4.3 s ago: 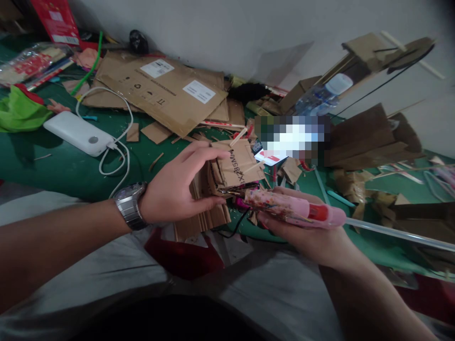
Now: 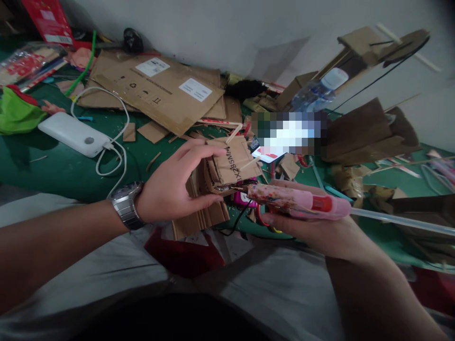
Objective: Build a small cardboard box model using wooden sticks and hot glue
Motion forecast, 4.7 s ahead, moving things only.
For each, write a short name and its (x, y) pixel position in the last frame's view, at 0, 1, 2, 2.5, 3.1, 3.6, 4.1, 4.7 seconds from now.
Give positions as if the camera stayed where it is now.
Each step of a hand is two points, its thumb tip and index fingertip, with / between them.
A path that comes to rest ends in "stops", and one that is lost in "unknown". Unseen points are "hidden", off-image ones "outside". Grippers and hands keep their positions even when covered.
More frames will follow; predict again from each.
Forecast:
pink hot glue gun: (297, 201) (300, 200) (305, 199) (307, 198) stops
right hand: (258, 218)/(247, 191) (258, 212)/(248, 190) (263, 210)/(251, 189) (267, 214)/(256, 188) stops

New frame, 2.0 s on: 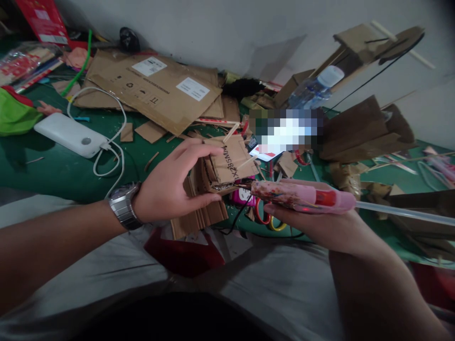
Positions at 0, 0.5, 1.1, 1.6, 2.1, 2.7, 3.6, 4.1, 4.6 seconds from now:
pink hot glue gun: (301, 196) (304, 196) (307, 195) (304, 197) (304, 197) (306, 196) (310, 195) (313, 194) (316, 194)
right hand: (261, 208)/(248, 188) (264, 212)/(253, 186) (265, 213)/(255, 187) (265, 213)/(254, 187) (263, 212)/(251, 187) (265, 211)/(253, 188) (267, 208)/(256, 186) (270, 206)/(258, 185) (272, 206)/(263, 184)

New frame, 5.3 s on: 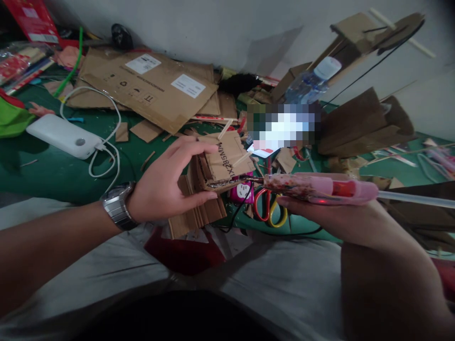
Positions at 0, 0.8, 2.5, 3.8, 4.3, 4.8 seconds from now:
pink hot glue gun: (319, 189) (318, 187) (318, 170) hidden (317, 178) (314, 179)
left hand: (218, 197)/(219, 151) (219, 198)/(220, 151) (220, 203)/(217, 146) (218, 201)/(224, 139) (204, 172)/(226, 151) (204, 173)/(221, 152)
right hand: (275, 201)/(264, 179) (276, 200)/(264, 178) (276, 179)/(270, 153) unknown

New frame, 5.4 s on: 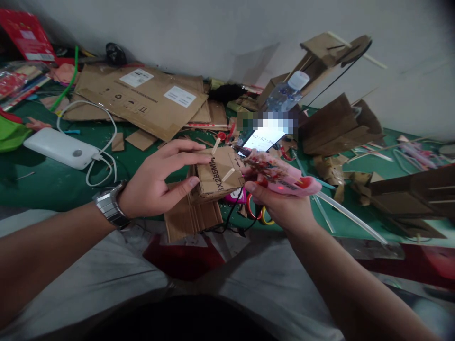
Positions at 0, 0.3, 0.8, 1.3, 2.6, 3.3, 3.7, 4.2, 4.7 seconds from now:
small cardboard box model with wooden sticks: (208, 186) (208, 186) (208, 186) (207, 188) (205, 190) stops
pink hot glue gun: (280, 175) (282, 175) (279, 174) (279, 176) (267, 180) (259, 179) (256, 179) (256, 181) (262, 181)
left hand: (195, 178)/(212, 160) (196, 179)/(213, 161) (197, 177)/(213, 160) (196, 180)/(212, 162) (203, 197)/(208, 170) (208, 204)/(211, 179) (208, 202)/(210, 180) (209, 202)/(211, 195) (209, 200)/(209, 193)
right hand: (240, 182)/(245, 158) (241, 182)/(246, 157) (240, 183)/(244, 157) (240, 187)/(241, 158) (233, 195)/(230, 165) unknown

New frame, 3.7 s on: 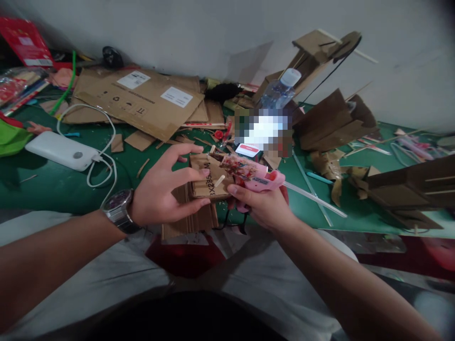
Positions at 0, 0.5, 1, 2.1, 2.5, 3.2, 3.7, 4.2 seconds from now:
small cardboard box model with wooden sticks: (200, 189) (201, 189) (201, 188) (203, 175) (190, 177) (195, 172) (194, 173) (192, 173)
pink hot glue gun: (252, 174) (252, 176) (257, 176) (288, 169) (291, 169) (280, 174) (260, 175) (252, 175)
left hand: (206, 198)/(207, 177) (207, 198)/(208, 191) (206, 196)/(207, 189) (209, 197)/(196, 168) (183, 185)/(200, 144) (209, 205)/(187, 116) (189, 192)/(196, 127) (185, 192)/(194, 130)
right hand: (223, 186)/(222, 165) (223, 186)/(223, 163) (227, 188)/(223, 167) (253, 177)/(251, 155) (254, 178)/(249, 153) (244, 181)/(239, 161) (232, 182)/(227, 165) (225, 184)/(221, 166)

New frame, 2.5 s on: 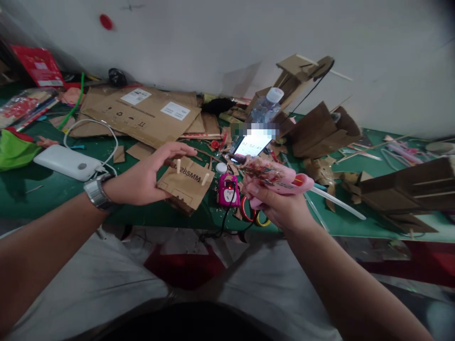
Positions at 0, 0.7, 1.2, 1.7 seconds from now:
pink hot glue gun: (276, 176) (267, 180) (250, 181) (243, 182)
left hand: (180, 193)/(195, 155) (203, 210)/(182, 131) (185, 198)/(190, 141) (181, 198)/(188, 142)
right hand: (243, 184)/(239, 162) (234, 188)/(231, 169) (224, 189)/(221, 173) (218, 190)/(215, 174)

